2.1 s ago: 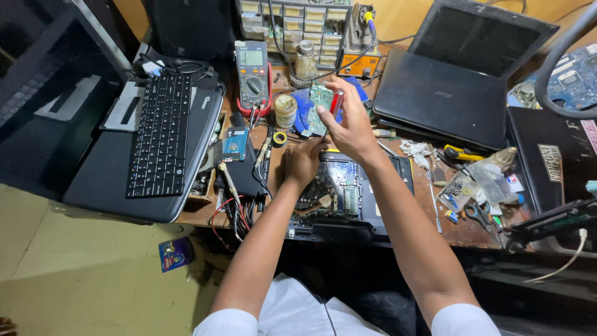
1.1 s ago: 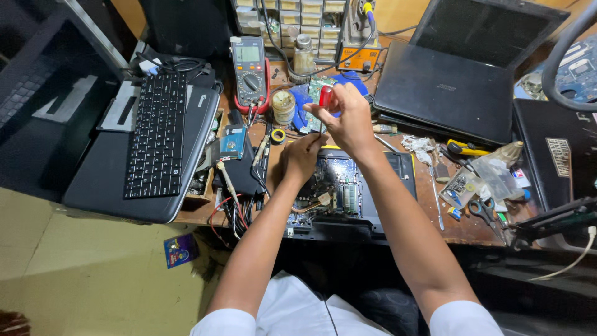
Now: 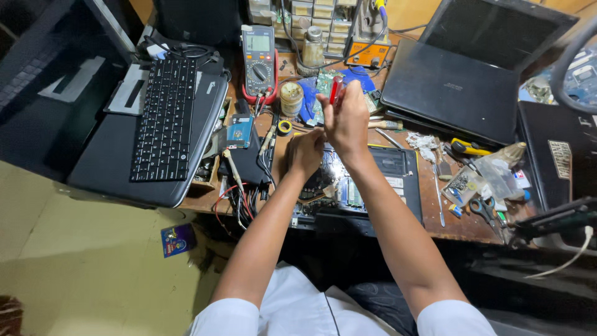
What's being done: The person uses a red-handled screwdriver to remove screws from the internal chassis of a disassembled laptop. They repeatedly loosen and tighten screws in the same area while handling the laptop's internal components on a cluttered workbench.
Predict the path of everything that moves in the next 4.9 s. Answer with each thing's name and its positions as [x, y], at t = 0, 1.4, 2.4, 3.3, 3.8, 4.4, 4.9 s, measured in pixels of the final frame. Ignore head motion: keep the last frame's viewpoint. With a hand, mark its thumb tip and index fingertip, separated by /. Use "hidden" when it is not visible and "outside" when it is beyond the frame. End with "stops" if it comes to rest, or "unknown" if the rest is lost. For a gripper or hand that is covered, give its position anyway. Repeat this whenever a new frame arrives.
red-handled screwdriver: [334, 97] [408, 176] [424, 178] [424, 178] [421, 176] [410, 128] [383, 113]
left hand: [323, 138]/[327, 140] [355, 169]/[355, 168] [344, 159]/[348, 160] [340, 159]/[347, 161] [340, 164]/[348, 167] [340, 160]/[342, 150] [352, 155]/[350, 143]
right hand: [320, 93]/[340, 97] [367, 168]/[367, 167] [391, 164]/[383, 163] [388, 166]/[380, 165] [386, 166]/[379, 167] [385, 135]/[383, 139] [364, 128]/[374, 134]

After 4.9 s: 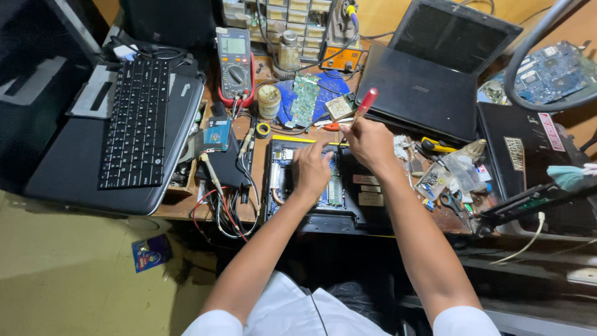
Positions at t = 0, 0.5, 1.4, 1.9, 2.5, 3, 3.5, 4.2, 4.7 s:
red-handled screwdriver: [360, 112] [359, 101] [365, 101] [360, 103] [392, 111] [400, 162] [400, 164] [402, 166] [409, 170]
left hand: [332, 154]/[329, 143] [341, 136]/[344, 141] [357, 128]/[360, 125] [349, 127]/[353, 136] [352, 154]/[355, 135] [346, 178]/[347, 169] [347, 177]/[345, 168] [344, 173]/[346, 170] [334, 162]/[338, 170]
right hand: [342, 128]/[352, 133] [351, 106]/[360, 81] [349, 97]/[372, 101] [356, 111]/[354, 99] [379, 108]/[388, 106] [367, 163]/[366, 164] [365, 164]/[364, 166] [366, 164]/[365, 167] [373, 164]/[371, 165]

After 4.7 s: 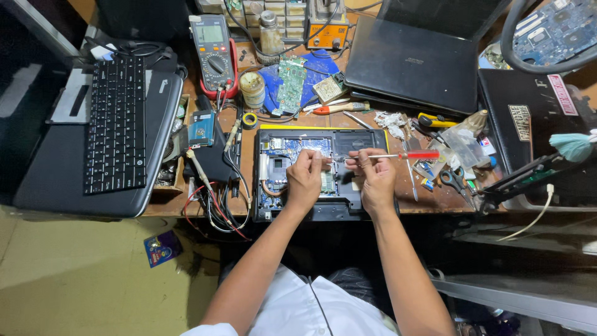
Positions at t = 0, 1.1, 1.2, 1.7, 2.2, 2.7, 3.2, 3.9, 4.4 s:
red-handled screwdriver: [400, 155] [400, 155] [400, 155] [373, 124] [354, 115] [348, 115] [357, 113] [350, 123] [342, 114]
left hand: [319, 153]/[325, 160] [326, 157]/[331, 164] [324, 156]/[330, 155] [316, 159]/[319, 148] [334, 153]/[331, 144] [334, 146]/[336, 153] [344, 151]/[343, 137] [334, 148]/[340, 154] [337, 143]/[340, 145]
right hand: [362, 150]/[360, 152] [363, 152]/[361, 153] [363, 151]/[360, 153] [341, 140]/[343, 141] [327, 137]/[343, 146] [328, 137]/[333, 108] [333, 110]/[360, 114] [323, 115]/[342, 112] [330, 116]/[345, 114]

